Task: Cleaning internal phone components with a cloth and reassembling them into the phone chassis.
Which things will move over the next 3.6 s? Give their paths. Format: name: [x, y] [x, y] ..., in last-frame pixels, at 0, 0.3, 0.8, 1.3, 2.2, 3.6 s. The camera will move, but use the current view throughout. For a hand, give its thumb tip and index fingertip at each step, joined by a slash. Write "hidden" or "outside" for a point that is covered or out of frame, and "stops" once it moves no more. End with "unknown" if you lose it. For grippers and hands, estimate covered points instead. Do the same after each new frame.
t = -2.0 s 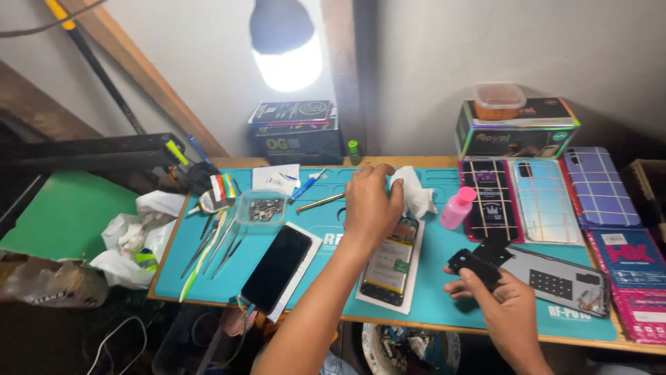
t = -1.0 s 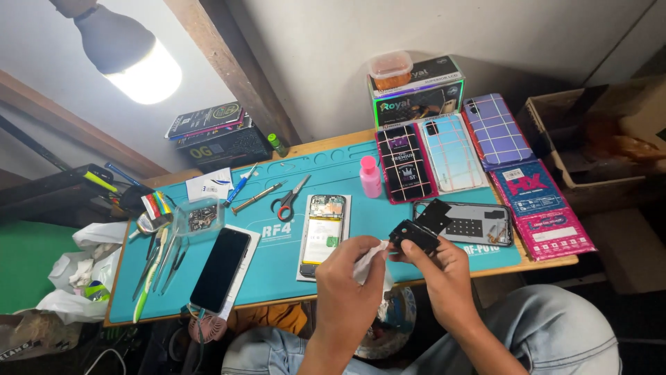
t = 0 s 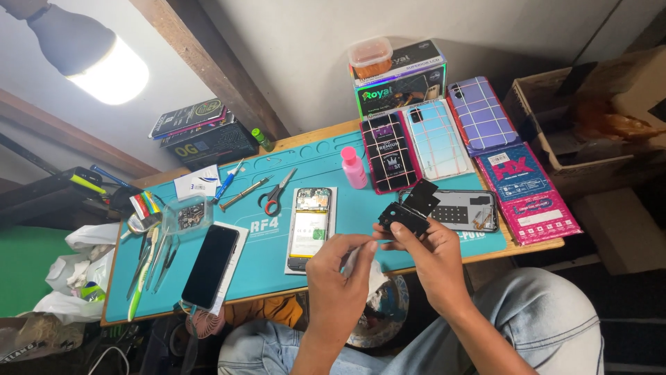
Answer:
white cleaning cloth: [373, 275] [379, 278] [378, 262] [376, 250] [368, 240] [373, 257]
black motherboard cover plate: [407, 215] [406, 215] [401, 219] [399, 223] [397, 227] [383, 236]
left hand: [373, 242]/[377, 242] [365, 240]/[373, 239] [370, 236]/[368, 233] [371, 230]/[372, 227] [370, 227]/[368, 225] [376, 223]/[368, 229]
right hand: [393, 226]/[385, 223] [393, 225]/[385, 226] [387, 228]/[382, 240] [386, 230]/[394, 253] [388, 233]/[404, 265] [384, 235]/[370, 218]

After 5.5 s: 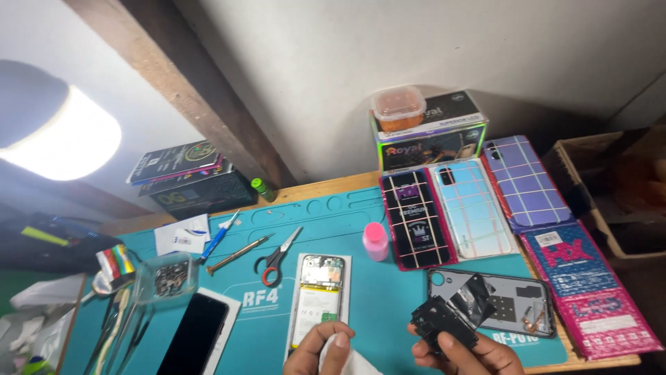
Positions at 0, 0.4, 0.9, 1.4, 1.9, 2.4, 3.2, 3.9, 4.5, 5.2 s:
white cleaning cloth: [354, 363] [267, 334] [150, 299] [98, 330] stops
black motherboard cover plate: [450, 318] [432, 321] [412, 328] [368, 361] outside [279, 343] [297, 355] [361, 369] [396, 365] [396, 365]
open phone chassis with exposed battery: [318, 307] [318, 307] [318, 307] [318, 307] [318, 307] [318, 307] [318, 307] [318, 307] [318, 307] [293, 335]
left hand: [341, 327]/[345, 333] [243, 311]/[243, 290] [104, 316]/[98, 312] [163, 360]/[175, 353] outside [262, 336]/[271, 329] [284, 336]/[293, 338] [345, 344]/[353, 339] [351, 329]/[306, 298] [289, 361]/[247, 327]
right hand: [440, 339]/[424, 326] [424, 334]/[416, 318] [404, 332]/[405, 322] [397, 366]/[383, 361] outside [338, 356]/[343, 305] [360, 351]/[360, 309] [414, 329]/[405, 308] [399, 325]/[396, 305] [302, 313]/[294, 298]

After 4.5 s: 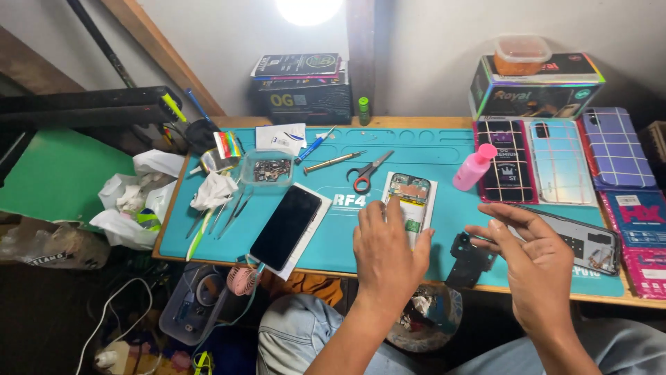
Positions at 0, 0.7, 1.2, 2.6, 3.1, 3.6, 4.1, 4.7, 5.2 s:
white cleaning cloth: [213, 191] [213, 191] [217, 189] [398, 296] [381, 286] [393, 298] [371, 291] [371, 283] [377, 267]
open phone chassis with exposed battery: [407, 214] [387, 220] [394, 228] [422, 256] [417, 278] [417, 270] [407, 292] stops
left hand: [429, 231]/[396, 198] [396, 229]/[359, 200] [205, 208]/[201, 200] [406, 289]/[398, 286] [384, 268]/[386, 260] [397, 278]/[393, 276] [378, 265]/[377, 265] [381, 266]/[382, 261] [385, 259]/[384, 249]
right hand: [492, 220]/[488, 208] [401, 202]/[385, 197] [397, 217]/[392, 203] [411, 268]/[403, 272] [414, 275]/[445, 209] [401, 283]/[397, 277] [395, 299]/[404, 247] [412, 284]/[399, 258] [404, 285]/[390, 254]

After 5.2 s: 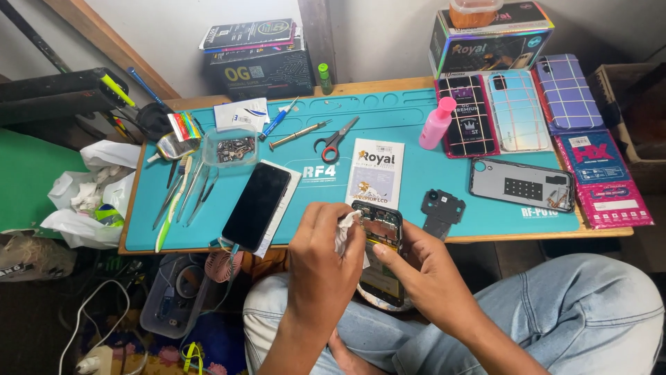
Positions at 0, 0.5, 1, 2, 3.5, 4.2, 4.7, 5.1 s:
white cleaning cloth: [348, 231] [350, 237] [349, 234] [351, 230] [155, 179] [148, 170] stops
open phone chassis with exposed battery: [380, 255] [380, 241] [380, 233] [383, 245] [386, 272] [440, 232] [563, 218] [565, 231]
left hand: [355, 222]/[352, 212] [351, 219]/[353, 225] [355, 212]/[352, 223] [354, 219]/[352, 216] [161, 188]/[144, 160] [368, 200]/[369, 191] [439, 217]/[436, 188] [429, 215]/[438, 188]
right hand: [375, 245]/[360, 218] [374, 254]/[362, 208] [375, 244]/[359, 203] [378, 239]/[361, 212] [382, 255]/[369, 223] [432, 208]/[430, 179] [590, 210]/[593, 181] [595, 223]/[594, 192]

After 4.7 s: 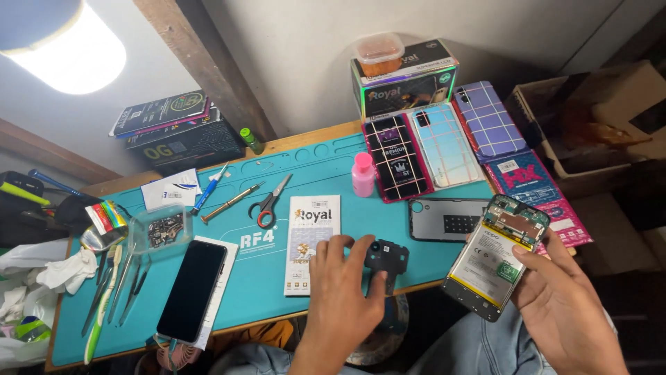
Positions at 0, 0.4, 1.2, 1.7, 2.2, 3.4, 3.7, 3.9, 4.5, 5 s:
black motherboard cover plate: [386, 260] [385, 263] [357, 297] [329, 300] [336, 291] [349, 290] [362, 276] [364, 275] [370, 270] [315, 233]
open phone chassis with exposed battery: [496, 257] [500, 273] [378, 328] [347, 338] [343, 336] [356, 336] [374, 317] [376, 317] [384, 312] [387, 308]
left hand: [380, 271]/[373, 240] [372, 267]/[377, 236] [344, 320]/[336, 284] [310, 327]/[297, 291] [302, 308]/[300, 274] [321, 287]/[323, 263] [339, 302]/[332, 262] [346, 298]/[338, 257] [379, 297]/[371, 276] [312, 242]/[311, 234]
right hand: [518, 248]/[518, 214] [524, 263]/[521, 226] [392, 289]/[369, 259] [350, 296]/[337, 271] [353, 289]/[341, 263] [366, 291]/[351, 280] [390, 275]/[383, 260] [392, 274]/[382, 261] [407, 275]/[383, 256] [413, 273]/[388, 257]

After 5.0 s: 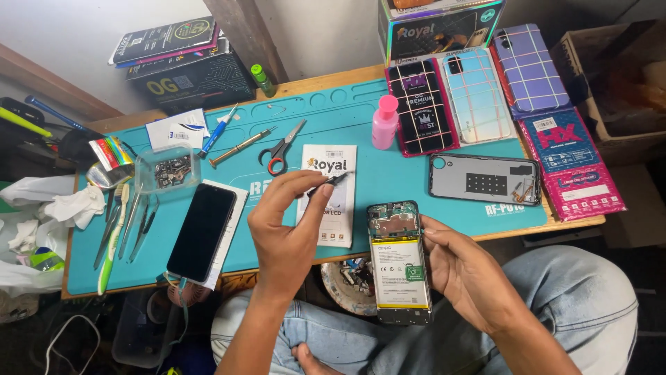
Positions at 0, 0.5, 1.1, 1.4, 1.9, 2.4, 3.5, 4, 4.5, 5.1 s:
open phone chassis with exposed battery: [400, 264] [386, 261] [315, 235] [296, 265] [203, 296] [323, 251] outside outside [651, 132] [528, 143]
small orange flex cable: [526, 191] [526, 191] [526, 191] [526, 191] [526, 191] [526, 191] hidden [515, 172] [490, 167] [460, 189]
left hand: [329, 189]/[329, 181] [377, 259]/[369, 235] [309, 249]/[298, 236] [288, 281]/[280, 265] [193, 315]/[192, 293] [309, 254]/[308, 222] [512, 192]/[510, 196] [521, 179]/[523, 178] [488, 159]/[488, 153] [451, 182]/[452, 173]
right hand: [431, 230]/[404, 213] [410, 236]/[381, 214] outside/[343, 322] outside/[339, 364] outside [408, 246]/[385, 220] outside outside outside [545, 149]/[536, 126]

